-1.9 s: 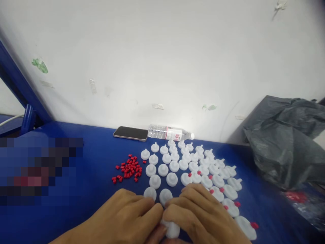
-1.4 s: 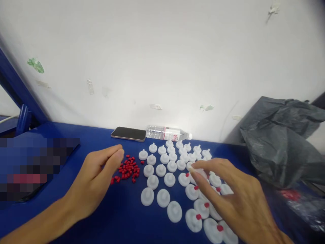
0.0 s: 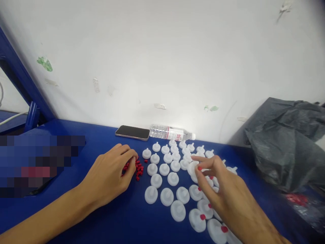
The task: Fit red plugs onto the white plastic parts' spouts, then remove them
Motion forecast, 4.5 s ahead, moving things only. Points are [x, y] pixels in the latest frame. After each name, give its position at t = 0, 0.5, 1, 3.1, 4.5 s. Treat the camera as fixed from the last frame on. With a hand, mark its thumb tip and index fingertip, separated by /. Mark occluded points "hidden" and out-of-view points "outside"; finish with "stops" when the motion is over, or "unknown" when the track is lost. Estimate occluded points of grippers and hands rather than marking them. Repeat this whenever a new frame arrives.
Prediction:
white plastic spouted cap: [194, 171] [176, 236] [200, 179] [184, 179] [184, 179]
white plastic spouted cap: [198, 176] [198, 176] hidden [206, 164] [195, 176]
small red plug: [200, 168] [163, 230] hidden hidden hidden
left hand: [132, 157]/[136, 162] [161, 222]/[166, 232] [131, 155]/[118, 178] [126, 159]/[119, 180] [134, 156]/[131, 168]
right hand: [200, 171]/[202, 174] [172, 221]/[173, 234] [196, 190]/[192, 189] [202, 164]/[198, 161] [208, 179]/[206, 173]

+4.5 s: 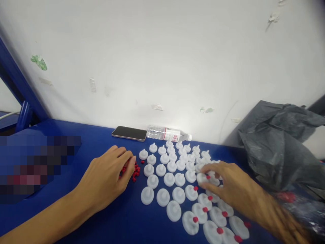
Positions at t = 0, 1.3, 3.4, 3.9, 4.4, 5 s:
white plastic spouted cap: [203, 180] [207, 159] [200, 179] stops
white plastic spouted cap: [213, 195] [213, 195] [213, 175] [174, 229] [207, 174] [209, 190]
small red plug: [217, 189] [217, 189] [220, 169] hidden hidden hidden
left hand: [131, 157]/[128, 169] [118, 146]/[107, 166] [122, 156]/[131, 159] [160, 230]/[168, 226] [128, 164]/[118, 183] [121, 152]/[124, 160]
right hand: [203, 179]/[202, 173] [207, 163]/[204, 152] [217, 170]/[220, 177] unknown

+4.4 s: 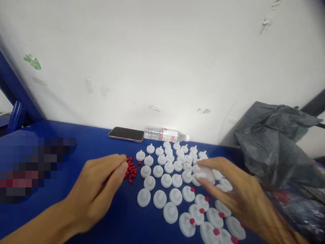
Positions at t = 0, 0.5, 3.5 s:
white plastic spouted cap: [204, 176] [207, 191] hidden
white plastic spouted cap: [188, 194] [188, 194] [197, 174]
left hand: [124, 166]/[114, 186] [118, 154]/[121, 162] [128, 159]/[119, 181]
right hand: [200, 185]/[197, 180] [207, 186]/[209, 188] [196, 181]/[187, 167]

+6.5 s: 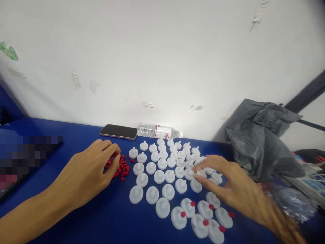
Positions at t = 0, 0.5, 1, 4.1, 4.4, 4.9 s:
white plastic spouted cap: [201, 171] [191, 193] [192, 192] hidden hidden hidden
white plastic spouted cap: [188, 207] [188, 207] [188, 207] [188, 199] stops
left hand: [115, 155]/[116, 161] [113, 153]/[120, 147] [112, 152]/[120, 144] [126, 142]/[127, 143] [125, 142]/[126, 145] [127, 142]/[129, 143]
right hand: [196, 175]/[195, 174] [193, 190]/[192, 194] [196, 192]/[192, 184] [194, 190]/[191, 199] [194, 190]/[190, 198] [191, 191]/[189, 200]

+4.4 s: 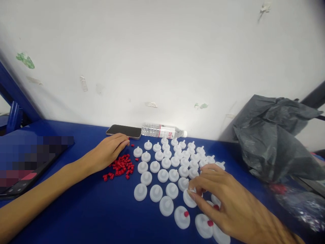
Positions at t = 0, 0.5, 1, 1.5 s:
left hand: [130, 142]/[131, 144] [131, 142]/[134, 143] [135, 147]/[135, 148] [130, 147]/[131, 148]

